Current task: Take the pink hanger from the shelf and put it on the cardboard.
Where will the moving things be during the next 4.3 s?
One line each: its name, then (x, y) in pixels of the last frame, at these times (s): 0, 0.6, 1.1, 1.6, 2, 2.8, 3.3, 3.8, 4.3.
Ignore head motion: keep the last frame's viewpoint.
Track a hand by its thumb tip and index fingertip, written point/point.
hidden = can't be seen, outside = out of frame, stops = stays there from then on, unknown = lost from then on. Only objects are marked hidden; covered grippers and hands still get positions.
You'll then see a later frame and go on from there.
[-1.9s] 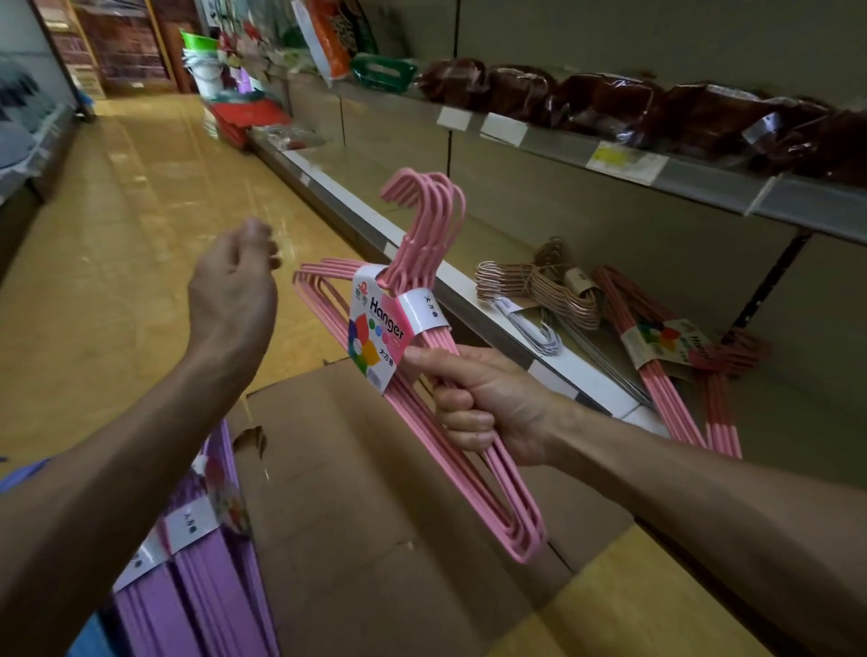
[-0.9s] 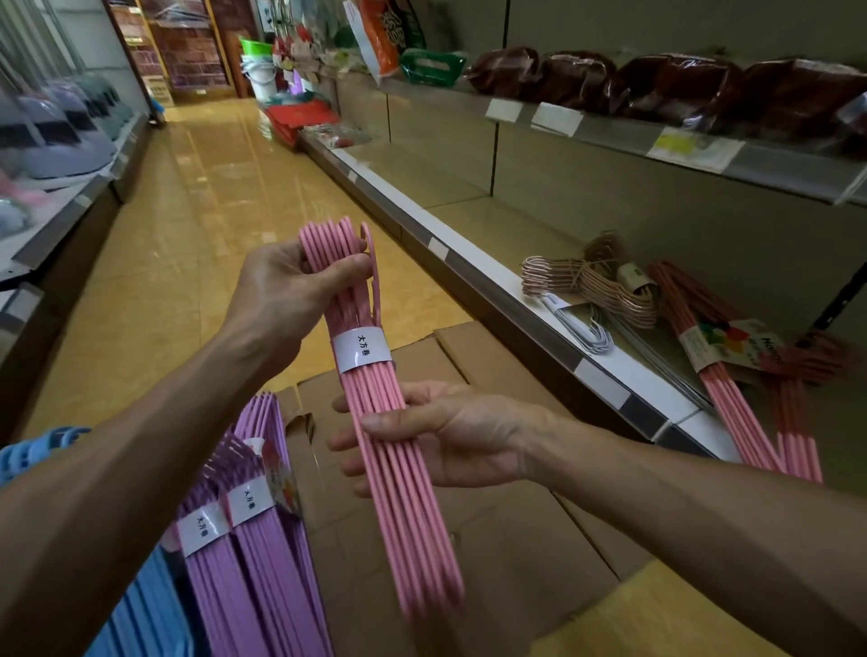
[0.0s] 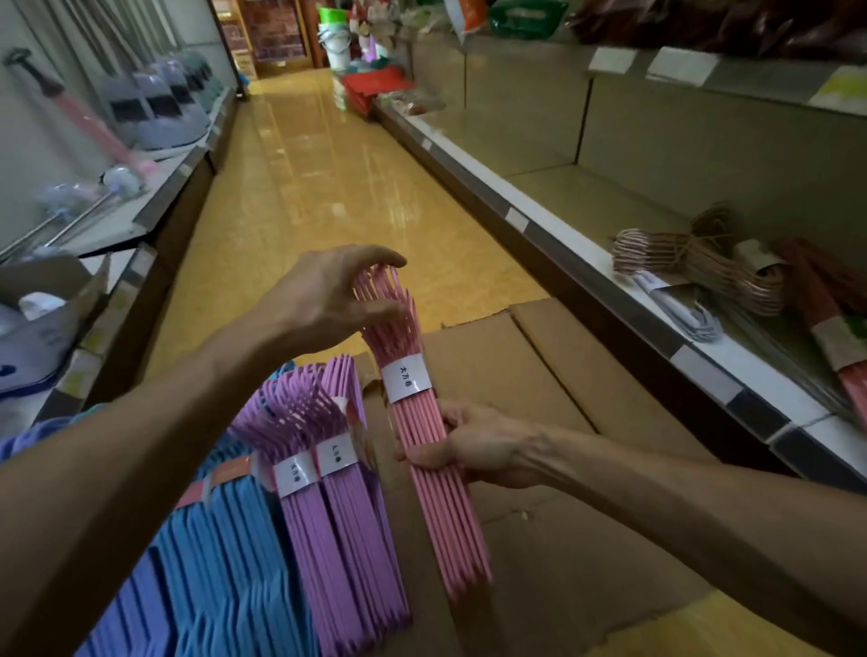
pink plastic hanger bundle: (420, 431) (386, 470) (387, 477) (392, 485) stops
pink plastic hanger bundle: (837, 325) (837, 325) (837, 325) (837, 325) (837, 325) (837, 325) outside outside (725, 325)
left hand: (407, 309)/(405, 256) (369, 370)/(361, 330) (370, 379)/(364, 340) (396, 284)/(400, 272) (510, 256)/(522, 250) (767, 297)/(778, 293) (799, 341)/(811, 337) (806, 354)/(818, 349) (690, 262)/(686, 290)
right hand: (413, 454)/(398, 433) (378, 492)/(370, 474) (378, 501)/(373, 485) (429, 464)/(432, 466) (601, 400)/(591, 401) outside outside outside (838, 383)/(839, 402)

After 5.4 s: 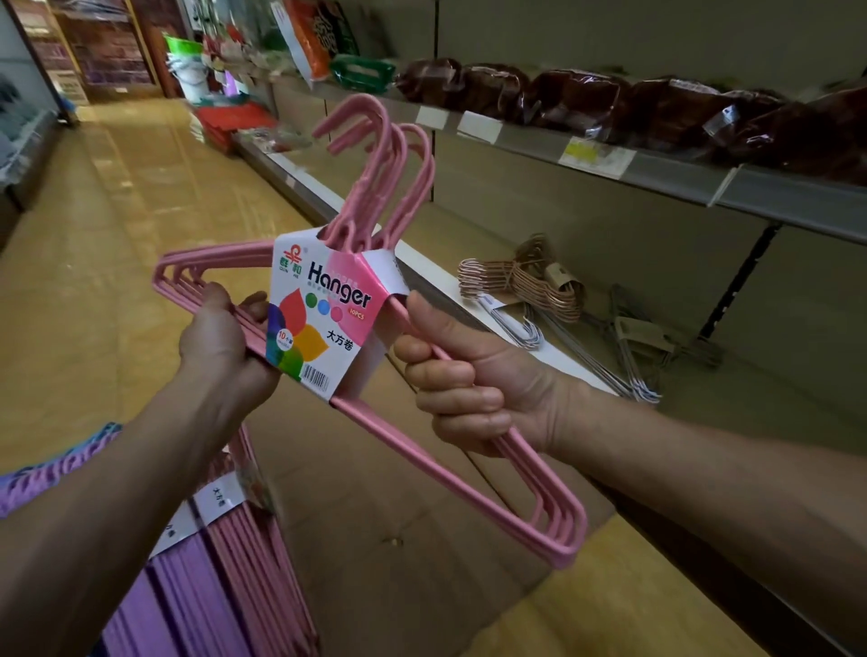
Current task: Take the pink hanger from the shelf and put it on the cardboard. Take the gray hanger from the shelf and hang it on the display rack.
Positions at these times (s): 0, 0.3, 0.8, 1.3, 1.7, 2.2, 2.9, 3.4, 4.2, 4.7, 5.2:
pink plastic hanger bundle: (345, 325) (358, 350) (312, 402) (292, 423) (277, 437) (283, 462) (279, 504) (276, 509) (286, 510) stops
left hand: (221, 278)/(268, 293) (228, 281)/(220, 293) (277, 258)/(277, 269) (268, 291)/(259, 292) (272, 303)/(270, 297) (241, 353)/(202, 321) (238, 412)/(215, 384) (239, 410)/(216, 382) (348, 317)/(355, 301) (448, 315)/(456, 302) (492, 306)/(502, 297)
right hand: (408, 308)/(419, 360) (372, 355)/(396, 386) (271, 416)/(293, 428) (245, 428)/(251, 438) (259, 474)/(245, 448) (276, 491)/(263, 470) (268, 533)/(263, 513) (269, 536)/(266, 523) (424, 411)/(423, 414) (546, 309)/(568, 291) (546, 304)/(552, 294)

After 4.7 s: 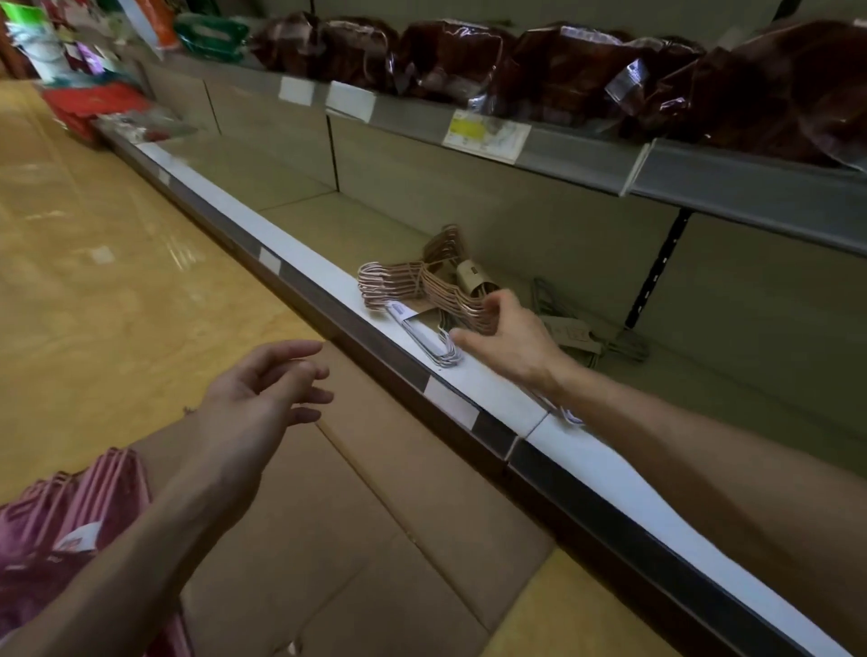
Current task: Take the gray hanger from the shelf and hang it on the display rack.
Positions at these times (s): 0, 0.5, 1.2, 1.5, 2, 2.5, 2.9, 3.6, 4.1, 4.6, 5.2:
pale pink wire hanger bundle: (436, 282) (432, 282) (445, 277) (415, 258) (323, 313) (247, 380) (229, 391) (244, 503) (216, 536) (200, 561) (204, 570)
left hand: (310, 364)/(320, 345) (383, 334)/(394, 320) (360, 334)/(372, 322) (337, 341)/(329, 297) (216, 403)/(221, 283) (117, 423)/(89, 344) (40, 377)/(51, 381) (100, 421)/(67, 426) (77, 460)/(88, 388) (74, 523)/(80, 441) (109, 510)/(106, 447)
right hand: (450, 330)/(477, 301) (457, 315)/(464, 301) (498, 287)/(500, 280) (483, 276)/(483, 274) (421, 301)/(416, 299) (343, 299)/(339, 272) (285, 260)/(324, 281) (178, 572)/(178, 515) (163, 576)/(157, 538) (157, 599)/(149, 569) (157, 581)/(154, 564)

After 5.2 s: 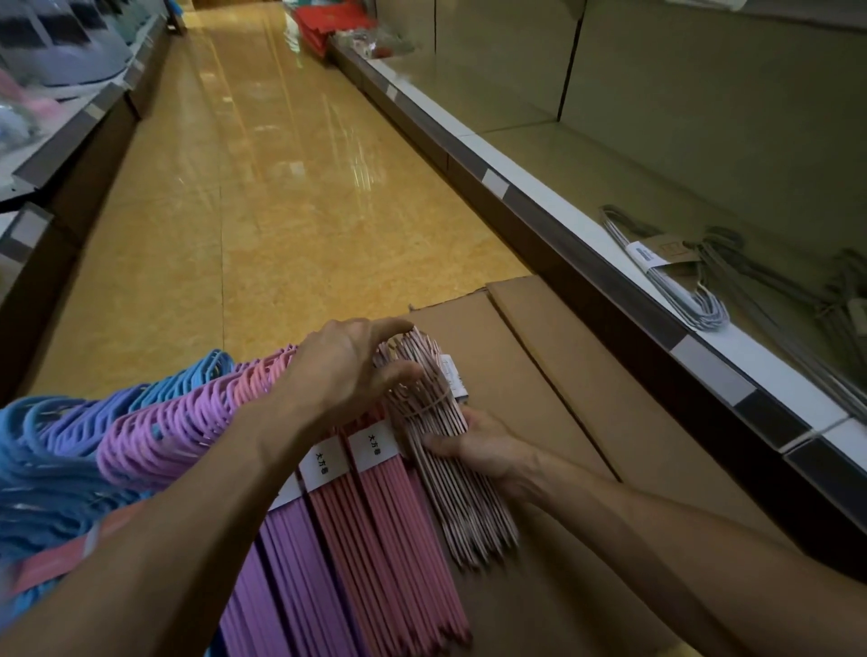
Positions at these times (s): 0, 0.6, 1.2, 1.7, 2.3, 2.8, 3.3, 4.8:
pale pink wire hanger bundle: (442, 444) (463, 464) stops
gray wire hanger bundle with label: (853, 312) (853, 312) (853, 312) outside (820, 295) (607, 330) (538, 344) (488, 413)
left hand: (425, 367)/(413, 315) (432, 285)/(436, 274) (641, 261)/(654, 251) (792, 269)/(814, 260) (768, 286)/(788, 279) (652, 253)/(632, 225) (596, 233)/(575, 192) (483, 329)/(475, 319)
right hand: (425, 438)/(419, 424) (533, 380)/(539, 381) outside outside outside (686, 370)/(689, 361) (595, 374)/(584, 378) (517, 427)/(514, 409)

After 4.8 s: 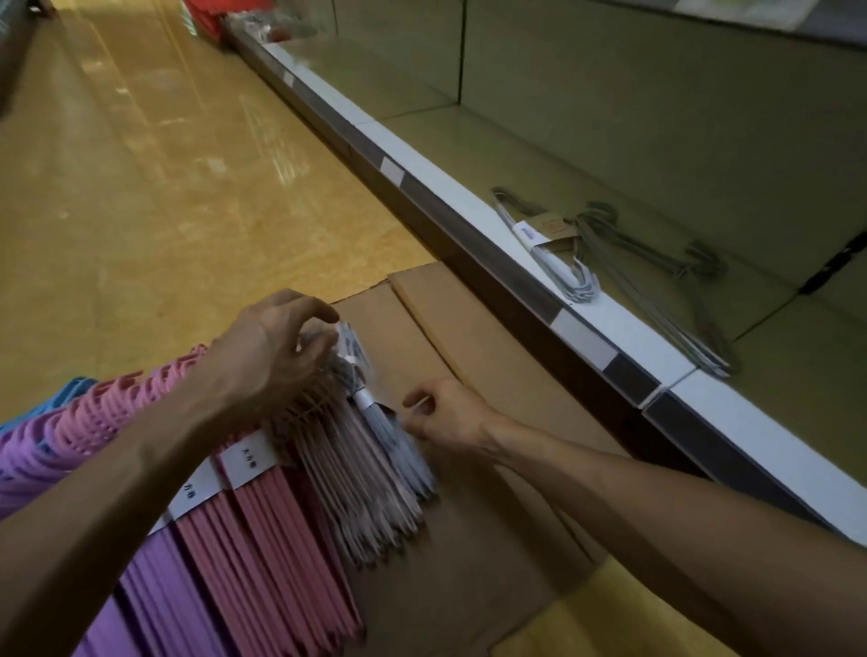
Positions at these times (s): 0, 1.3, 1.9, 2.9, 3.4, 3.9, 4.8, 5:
gray wire hanger bundle with label: (373, 409) (388, 424) stops
gray wire hanger bundle: (657, 287) (667, 257) (495, 257) (402, 296) (438, 348) (410, 377) (419, 412) (419, 412)
left hand: (338, 327)/(337, 317) (468, 309)/(487, 311) (411, 256)/(422, 239) (405, 179)/(376, 115) (420, 244)/(405, 176) (346, 312)/(338, 277) (373, 304)/(386, 289) (424, 306)/(440, 292)
right hand: (401, 419)/(402, 400) (710, 289)/(717, 289) (539, 298)/(559, 300) (394, 356)/(426, 318) (429, 392)/(412, 356) (411, 409)/(416, 370) (488, 304)/(489, 308) (557, 270)/(566, 268)

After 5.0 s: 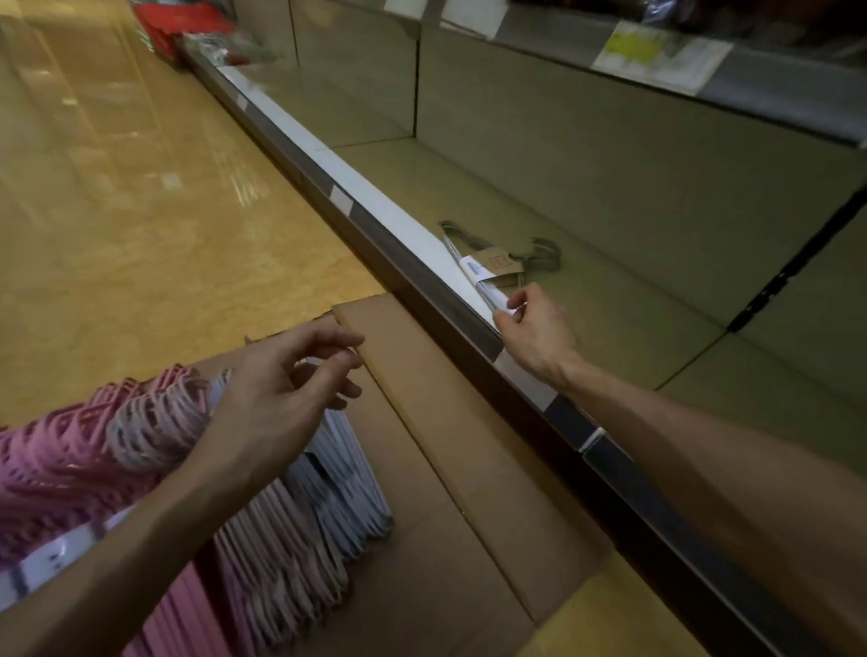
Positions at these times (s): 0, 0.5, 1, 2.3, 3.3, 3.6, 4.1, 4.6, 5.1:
gray wire hanger bundle with label: (490, 267) (492, 269) (475, 260) (288, 337) (370, 392) (358, 413) (342, 425) (283, 447) (283, 447)
left hand: (345, 353)/(363, 337) (362, 359)/(383, 344) (360, 340)/(380, 329) (286, 190)/(248, 143) (275, 302)/(254, 257) (238, 337)/(254, 304) (162, 348)/(185, 321) outside unknown
right hand: (498, 308)/(508, 306) (523, 311)/(529, 318) (519, 283)/(513, 297) (344, 396)/(352, 376) (372, 426)/(367, 412) (357, 443)/(364, 420) (343, 433)/(349, 431) (118, 539)/(159, 526) outside

